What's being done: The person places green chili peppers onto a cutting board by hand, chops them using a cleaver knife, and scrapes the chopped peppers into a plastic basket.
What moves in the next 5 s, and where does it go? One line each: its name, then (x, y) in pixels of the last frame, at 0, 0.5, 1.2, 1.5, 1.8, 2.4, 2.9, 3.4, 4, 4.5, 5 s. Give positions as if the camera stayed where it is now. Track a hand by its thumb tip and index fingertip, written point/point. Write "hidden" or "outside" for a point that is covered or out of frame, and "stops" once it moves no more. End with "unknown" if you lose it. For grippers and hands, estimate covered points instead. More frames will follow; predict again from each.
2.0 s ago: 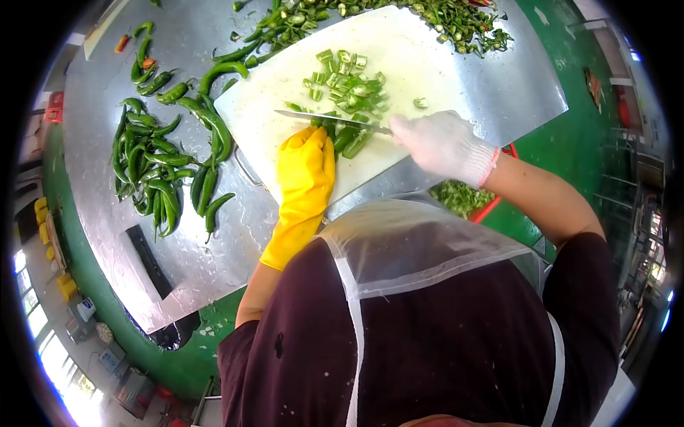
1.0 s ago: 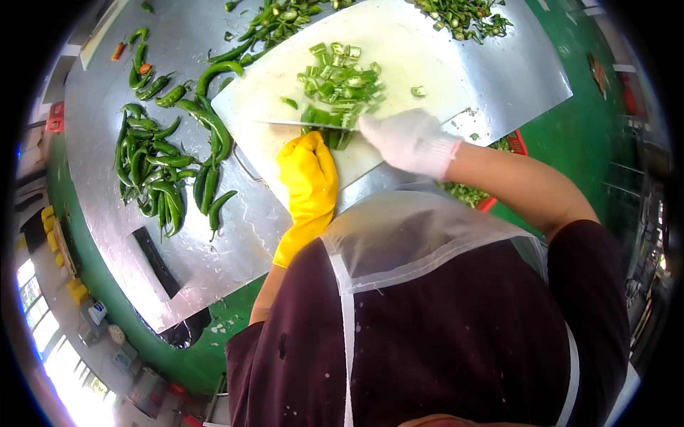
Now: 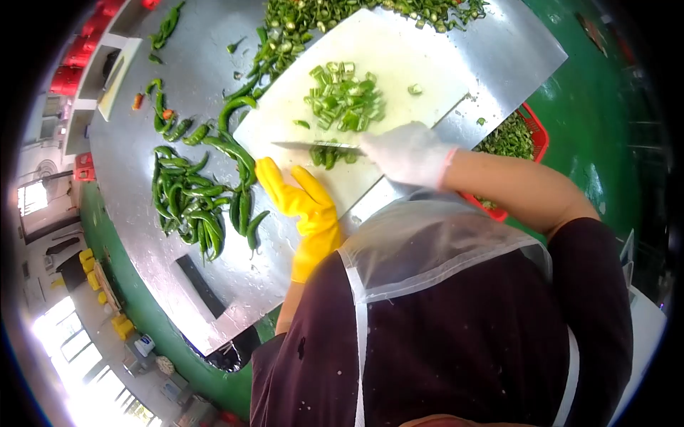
steel cleaver: (323, 146) (291, 146) (356, 83) (344, 68) (368, 93) (480, 82) (544, 120) (541, 181) (565, 143) (440, 29) (414, 57)
batch of cut green chili pieces: (342, 105) (342, 105) (369, 116) (370, 104) (389, 113) (469, 109) (518, 155) (500, 162) (500, 162) hidden hidden
left hand: (306, 167)/(270, 159) (314, 151)/(269, 145) (389, 174)/(334, 139) (383, 128)/(318, 95) (421, 161)/(361, 106) (487, 131)/(483, 87) (534, 131)/(551, 110) (515, 130)/(512, 95) (506, 144)/(512, 111) (402, 186)/(386, 148) (263, 153)/(237, 136)
right hand: (380, 158)/(383, 151) (343, 151)/(349, 146) (409, 100)/(420, 91) (389, 48)/(384, 49) (409, 58)/(406, 56) (517, 80)/(519, 80) (564, 141)/(565, 138) (538, 208)/(538, 208) (552, 167)/(551, 167) (457, 77)/(454, 73) (439, 94)/(444, 84)

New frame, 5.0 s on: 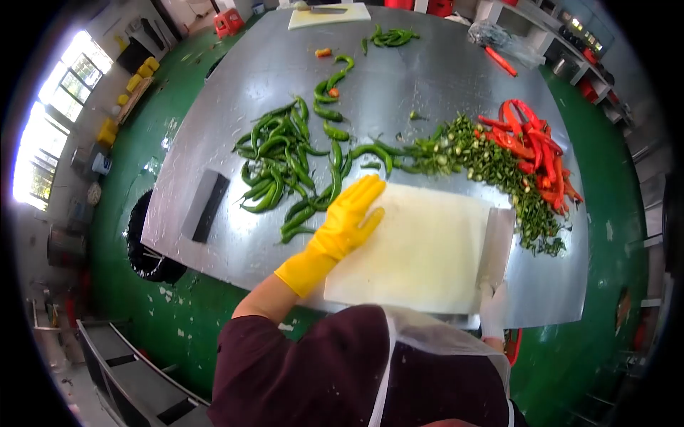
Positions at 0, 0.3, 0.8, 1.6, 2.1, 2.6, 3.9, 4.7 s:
steel cleaver: (496, 249) (492, 248) (501, 268) (499, 259) (496, 254) (489, 244) (489, 245) (485, 248)
thick straight green chili: hidden hidden hidden (276, 98) (312, 112) (406, 203) (440, 228) (440, 228)
pair of slim green chilies: hidden hidden hidden hidden hidden hidden (348, 108) (359, 95)
curved green chilies with a small red piece: (333, 81) (333, 81) (357, 81) (344, 149) (356, 149) stops
left hand: (378, 212)/(380, 185) (347, 112)/(344, 93) (362, 71)/(367, 55) (336, 122)/(333, 109) (308, 124)/(301, 118) (386, 189)/(397, 183) (337, 127)/(349, 126) (366, 102)/(352, 89)
right hand: (486, 283)/(493, 279) (481, 282)/(491, 282) (485, 301)/(491, 296) (485, 292)/(495, 283) (484, 287)/(493, 287) (478, 282)/(490, 283) stops

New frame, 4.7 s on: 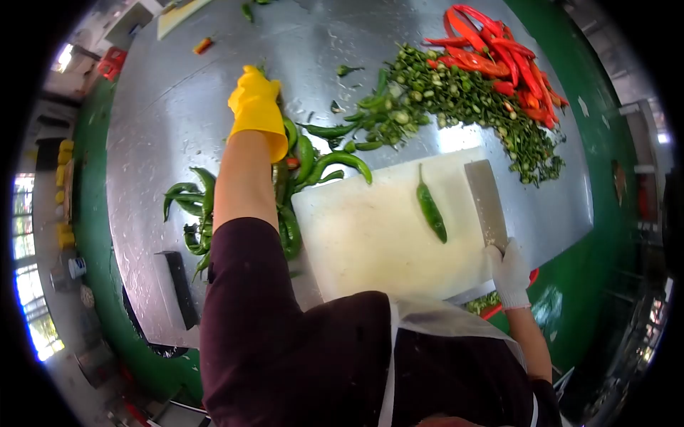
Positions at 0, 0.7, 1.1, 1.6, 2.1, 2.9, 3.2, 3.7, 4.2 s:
steel cleaver: (486, 206) (481, 198) (502, 206) (497, 223) (494, 223) (495, 221) (493, 217) (494, 249) (490, 255)
thick straight green chili: (431, 210) (431, 210) (464, 255) (474, 287) stops
pair of slim green chilies: (262, 77) (399, 174) (467, 227) (453, 229) (455, 238) (451, 244) (464, 246) (453, 237) (461, 246)
left hand: (274, 81)/(251, 73) (410, 192)/(393, 172) (462, 239)/(475, 213) (457, 242)/(456, 217) (458, 247)/(450, 213) (445, 257)/(448, 231) (460, 255)/(463, 232) (449, 238)/(452, 217) (459, 254)/(453, 231)
right hand: (490, 248)/(503, 249) (489, 242)/(496, 239) (503, 246)/(503, 241) (499, 260)/(499, 254) (493, 264)/(496, 255) (494, 263)/(498, 254) (493, 259)/(497, 251) (500, 291)/(505, 284) (495, 297)/(501, 292)

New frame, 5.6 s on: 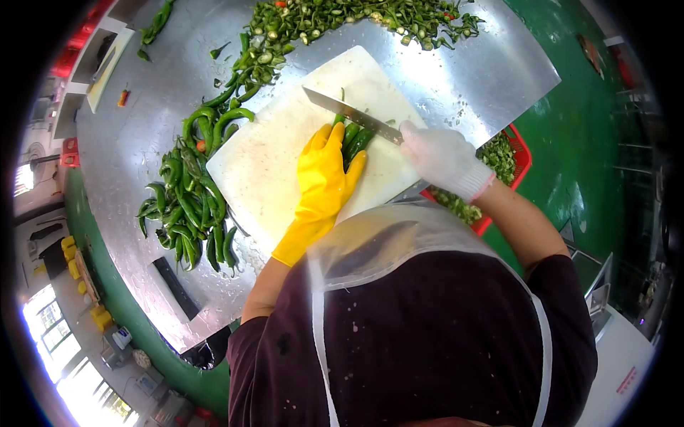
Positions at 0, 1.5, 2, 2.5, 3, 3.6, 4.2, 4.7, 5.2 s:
steel cleaver: (355, 115) (433, 128) (431, 136) (425, 123) (421, 140) (403, 152) (382, 157) (360, 138) (377, 120)
thick straight green chili: (360, 144) (408, 145) (412, 141) (407, 139) (410, 158) (415, 162) (394, 154) (373, 152) (372, 150)
pair of slim green chilies: (345, 135) (381, 133) (387, 131) (386, 127) (393, 145) (392, 150) (376, 143) (357, 137) (364, 130)
left hand: (360, 154)/(339, 125) (390, 146)/(379, 116) (390, 145)/(384, 127) (384, 143)/(386, 135) (389, 163)/(395, 154) (394, 166)/(390, 136) (377, 164)/(361, 116) (373, 165)/(344, 113) (376, 157)/(354, 120)
right hand: (405, 147)/(414, 141) (436, 163)/(428, 167) (433, 172)/(425, 174) (419, 159)/(411, 161) (421, 177)/(414, 181) (409, 195)/(403, 194) (389, 191)/(388, 195) (380, 186)/(392, 180) (421, 154)/(423, 148)

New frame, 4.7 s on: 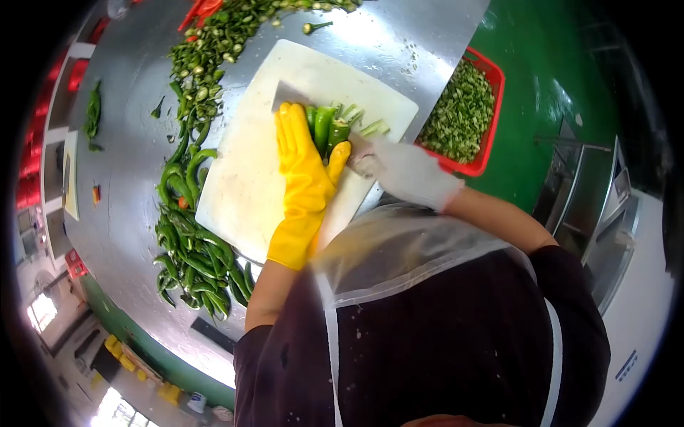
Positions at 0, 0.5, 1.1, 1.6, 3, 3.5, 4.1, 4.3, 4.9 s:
steel cleaver: (323, 126) (331, 101) (296, 140) (274, 138) (265, 154) (274, 170) (285, 180) (281, 181) (290, 188)
thick straight green chili: (339, 135) (338, 122) (315, 149) (314, 146) (303, 156) (299, 166) (300, 181) (298, 181) (295, 192)
pair of slim green chilies: (318, 126) (323, 113) (293, 147) (290, 148) (285, 160) (279, 171) (285, 186) (283, 186) (285, 196)
left hand: (348, 146)/(296, 109) (347, 137)/(308, 111) (307, 169)/(296, 160) (307, 169)/(300, 161) (303, 179)/(302, 178) (300, 190)/(299, 190) (299, 205)/(297, 203) (300, 204)/(298, 202) (297, 218)/(294, 216)
right hand: (364, 164)/(374, 153) (390, 114)/(390, 107) (371, 131)/(367, 119) (337, 130)/(337, 122) (327, 150)/(329, 142) (328, 159)/(341, 153) (339, 166)/(344, 153) (338, 169)/(342, 157) (351, 176)/(351, 165)

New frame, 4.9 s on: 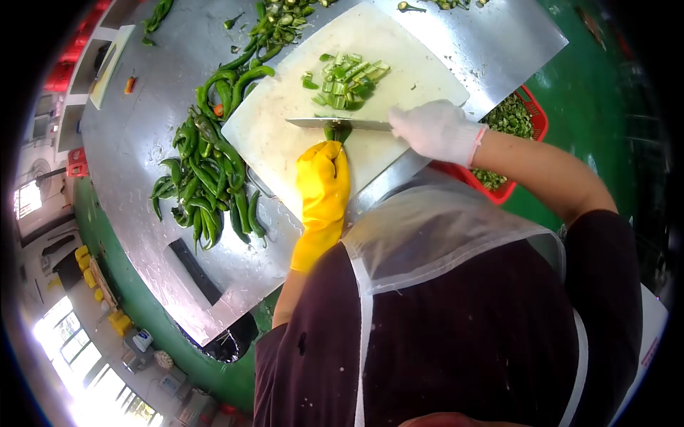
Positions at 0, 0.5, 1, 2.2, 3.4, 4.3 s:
steel cleaver: (342, 124) (338, 122) (378, 38) (459, 44) (481, 38) (459, 33)
white cutting board: (342, 112) (342, 112) (342, 112) (410, 88) (403, 90) (396, 80)
thick straight green chili: (342, 132) (347, 93) (347, 93) (462, 66) hidden hidden
pair of slim green chilies: (331, 131) (334, 87) (334, 87) (458, 58) hidden hidden
curved green chilies with a small red piece: (217, 95) (217, 95) (217, 95) (217, 95) (217, 95) (215, 78)
left hand: (339, 152)/(338, 148) (314, 164)/(306, 156) (324, 156)/(289, 133) (479, 82)/(442, 37) (412, 104)/(381, 71) (229, 110)/(203, 103)
right hand: (405, 133)/(407, 125) (402, 135)/(407, 127) (421, 74)/(435, 72) (501, 54)/(499, 49) (500, 74)/(500, 71) (484, 70)/(492, 67)

